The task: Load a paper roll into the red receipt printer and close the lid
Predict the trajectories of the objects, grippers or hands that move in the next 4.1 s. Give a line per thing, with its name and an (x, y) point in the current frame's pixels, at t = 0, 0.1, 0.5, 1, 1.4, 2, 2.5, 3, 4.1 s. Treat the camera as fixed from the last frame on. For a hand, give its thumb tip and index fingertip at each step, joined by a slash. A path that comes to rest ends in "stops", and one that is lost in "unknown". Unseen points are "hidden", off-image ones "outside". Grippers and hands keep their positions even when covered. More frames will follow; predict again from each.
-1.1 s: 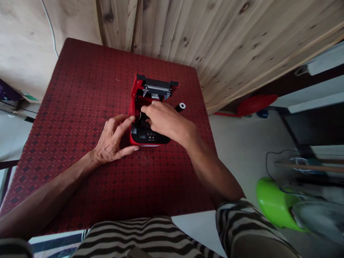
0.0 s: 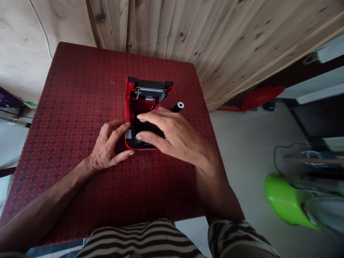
red receipt printer with black hinged lid: (146, 109) (146, 109) (146, 109) (146, 118) (146, 119) (148, 122) (148, 121) (146, 113) (146, 113)
black paper roll with wide core: (144, 127) (142, 125) (145, 120) hidden hidden hidden hidden (146, 121) (144, 120)
left hand: (133, 152)/(129, 123) (133, 153)/(130, 123) (134, 112)/(127, 64) (140, 143)/(145, 126) (143, 151)/(146, 127) (134, 149)/(133, 135) (136, 149)/(136, 135) (137, 148)/(133, 135) (138, 152)/(125, 121)
right hand: (139, 128)/(135, 119) (137, 133)/(136, 128) (146, 136)/(141, 135) (149, 141)/(142, 141) (149, 144)/(142, 139) (162, 151)/(160, 150) (158, 151)/(154, 153) (169, 148)/(166, 149) (140, 122)/(137, 122)

